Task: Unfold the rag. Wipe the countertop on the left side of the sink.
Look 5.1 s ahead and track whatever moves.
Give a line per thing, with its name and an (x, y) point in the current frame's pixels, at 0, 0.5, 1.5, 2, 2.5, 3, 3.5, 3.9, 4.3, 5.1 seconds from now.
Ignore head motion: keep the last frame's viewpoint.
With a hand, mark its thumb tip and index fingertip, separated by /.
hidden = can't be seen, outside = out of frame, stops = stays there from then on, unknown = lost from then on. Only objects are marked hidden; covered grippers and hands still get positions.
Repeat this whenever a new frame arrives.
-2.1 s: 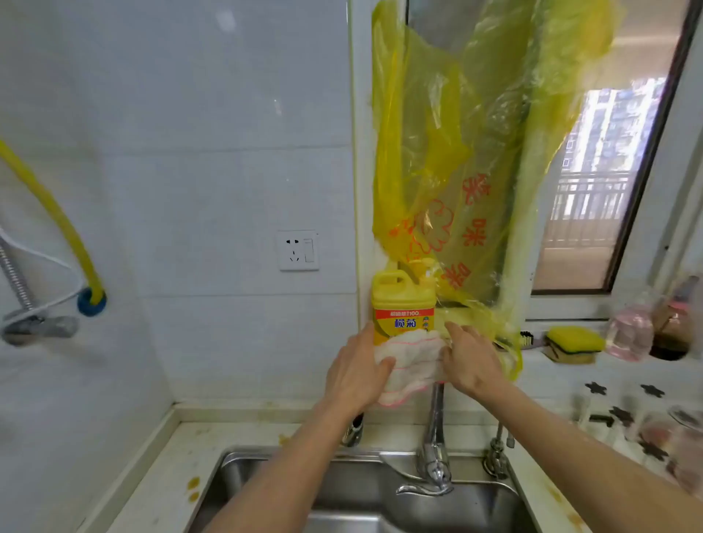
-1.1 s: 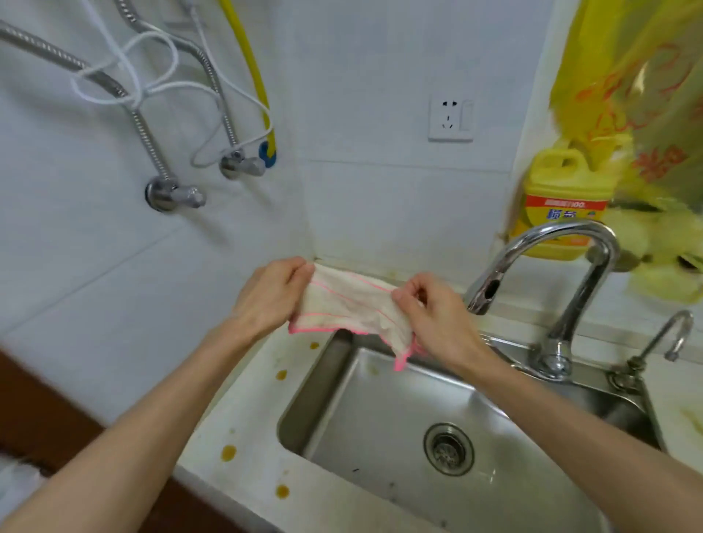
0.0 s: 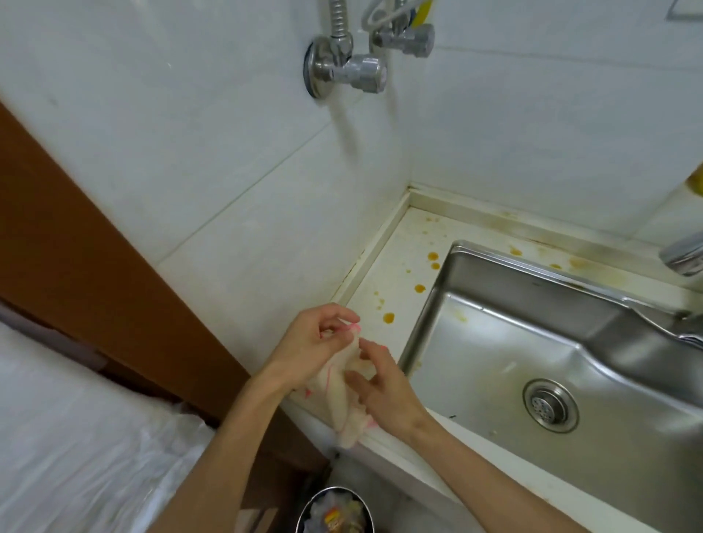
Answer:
white rag with pink trim: (343, 387) (346, 359) outside outside outside outside outside outside outside hidden
left hand: (352, 332)/(359, 321) (318, 370)/(325, 344) (471, 471)/(452, 431) (615, 524)/(573, 465) outside/(578, 481) outside/(661, 514) outside outside outside outside
right hand: (350, 371)/(337, 352) (314, 390)/(316, 350) outside/(644, 505) outside outside outside outside outside outside unknown

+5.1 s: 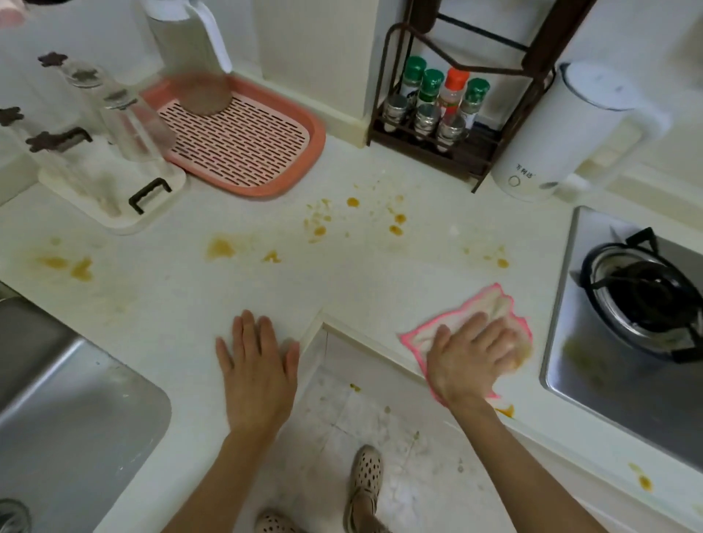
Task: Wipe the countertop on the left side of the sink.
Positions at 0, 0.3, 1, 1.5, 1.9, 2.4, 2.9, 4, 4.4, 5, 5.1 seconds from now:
white rag with pink trim: (470, 343) (429, 306) (499, 362) (308, 235) (195, 288) (218, 330) (120, 283) (51, 282) (40, 244) (97, 297) (102, 296)
left hand: (290, 344)/(260, 324) (291, 342)/(262, 321) (291, 342)/(260, 319) (289, 344)/(263, 327) (263, 356)/(253, 339) (169, 396)/(169, 393) (97, 355)/(101, 322) (41, 304)/(68, 313) (57, 314)/(64, 308) (50, 321)/(76, 317) (47, 342)/(55, 337)
right hand: (443, 329)/(479, 326) (404, 310)/(433, 292) (484, 377)/(497, 353) (286, 240)/(308, 215) (178, 315)/(182, 288) (203, 372)/(196, 333) (109, 321)/(100, 279) (41, 305)/(34, 289) (14, 259)/(15, 235) (74, 326)/(75, 293) (75, 320)/(88, 296)

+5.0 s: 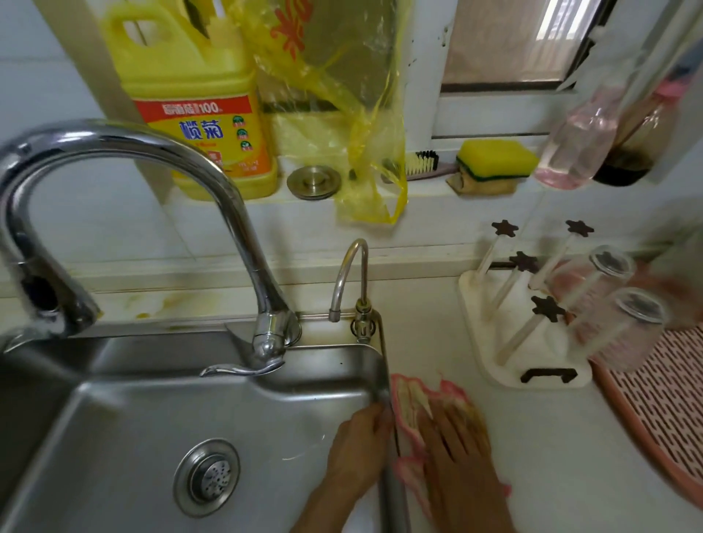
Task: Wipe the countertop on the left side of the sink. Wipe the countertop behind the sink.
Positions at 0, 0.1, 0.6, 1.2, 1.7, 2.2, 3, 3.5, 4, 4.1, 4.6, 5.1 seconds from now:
white rag with pink trim: (439, 434) (443, 437) (238, 479) (177, 317) (95, 304) (27, 329) (90, 311) (125, 301) outside outside outside outside
left hand: (390, 409)/(399, 414) (374, 423)/(373, 411) (163, 496)/(171, 499) outside outside outside outside outside outside outside outside outside
right hand: (408, 444)/(423, 405) (415, 443)/(426, 413) (244, 452)/(227, 440) (137, 300)/(211, 295) (75, 335)/(95, 305) (40, 347)/(28, 315) (106, 337)/(96, 306) (120, 319)/(140, 296) outside outside outside outside

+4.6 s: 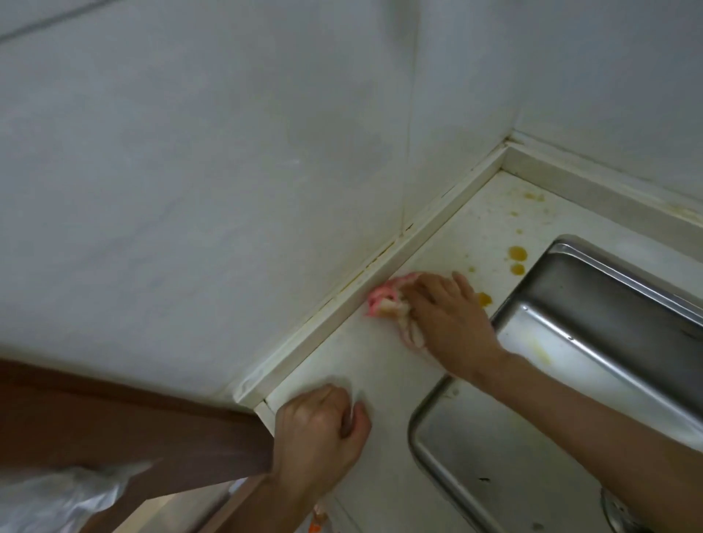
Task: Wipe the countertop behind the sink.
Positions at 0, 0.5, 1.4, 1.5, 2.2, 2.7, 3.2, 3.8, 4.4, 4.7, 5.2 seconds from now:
white rag with pink trim: (400, 306) (379, 314) (432, 264) (433, 267) (499, 202) (499, 181) (553, 165) (638, 219) (592, 158) (641, 214) outside
left hand: (358, 403)/(336, 425) (380, 352)/(377, 370) (402, 323)/(397, 339) (419, 307)/(417, 315) (510, 286)/(472, 260) (518, 281)/(478, 242) (523, 279)/(478, 241) (518, 282)/(476, 246) (518, 282)/(478, 244) (508, 291)/(467, 260) (508, 292)/(467, 264)
right hand: (420, 317)/(410, 294) (387, 342)/(376, 315) (431, 296)/(432, 256) (439, 303)/(433, 265) (516, 239)/(504, 188) (517, 202)/(502, 166) (561, 184)/(545, 159) (651, 243)/(668, 217) (617, 173)/(615, 153) (661, 243)/(670, 218) outside

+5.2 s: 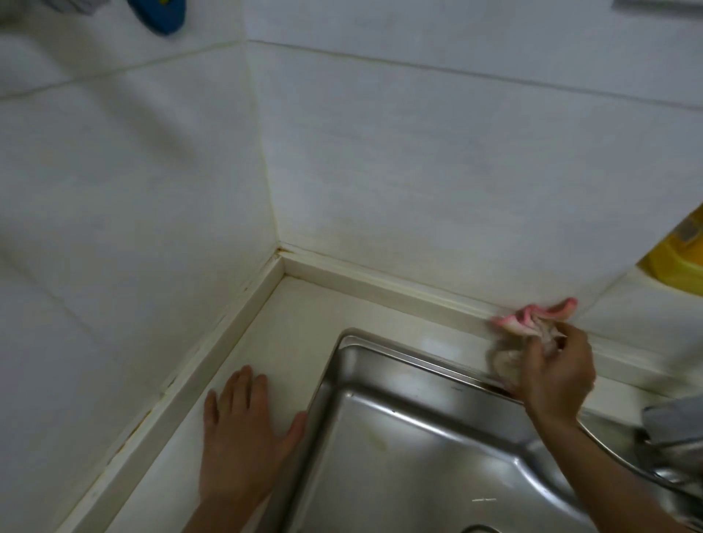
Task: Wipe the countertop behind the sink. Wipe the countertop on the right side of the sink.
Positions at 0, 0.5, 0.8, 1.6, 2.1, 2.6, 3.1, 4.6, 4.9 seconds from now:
white rag with pink trim: (529, 339) (293, 285) (345, 303) (304, 340) (464, 355) (508, 371) (579, 382) hidden hidden
left hand: (299, 416)/(262, 390) (297, 415)/(258, 384) (296, 418)/(258, 386) (285, 405)/(261, 384) (309, 403)/(272, 404) (468, 381)/(449, 362) (490, 400)/(458, 377) outside outside
right hand: (539, 339)/(552, 330) (265, 314)/(279, 275) (361, 326)/(363, 310) (311, 358)/(314, 330) (498, 366)/(494, 344) (513, 376)/(529, 360) (592, 397)/(572, 381) unknown

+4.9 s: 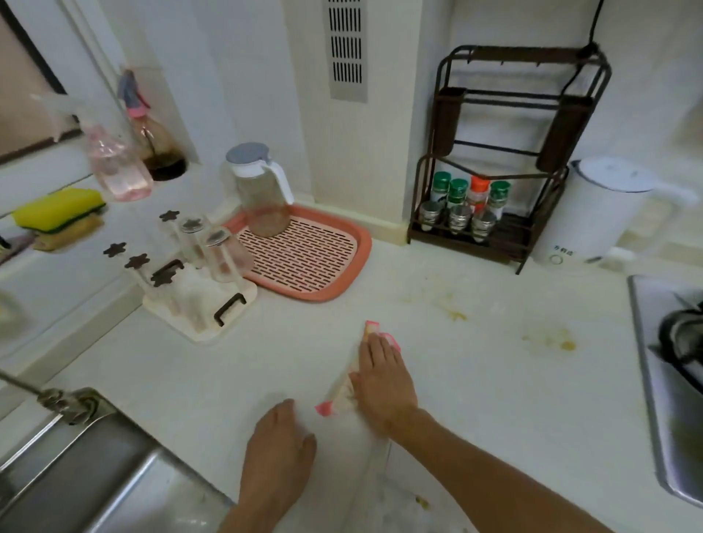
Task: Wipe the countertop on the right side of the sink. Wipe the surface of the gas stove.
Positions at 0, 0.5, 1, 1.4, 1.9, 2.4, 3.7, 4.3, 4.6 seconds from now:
white rag with pink trim: (358, 371) (383, 300) (521, 327) (380, 291) (498, 308) (555, 327) (526, 346) (667, 411) outside
left hand: (310, 427)/(289, 394) (365, 333)/(353, 316) (388, 321)/(359, 313) (378, 333)/(360, 324) (433, 308)/(415, 296) (438, 316)/(420, 305) (437, 314)/(419, 304) (515, 346)/(488, 331) (606, 388)/(581, 366)
right hand: (354, 368)/(366, 335) (382, 307)/(384, 284) (515, 331)/(527, 324) (372, 292)/(372, 265) (500, 303)/(513, 300) (554, 321)/(577, 324) (493, 372)/(534, 341) (643, 425)/(675, 403) outside

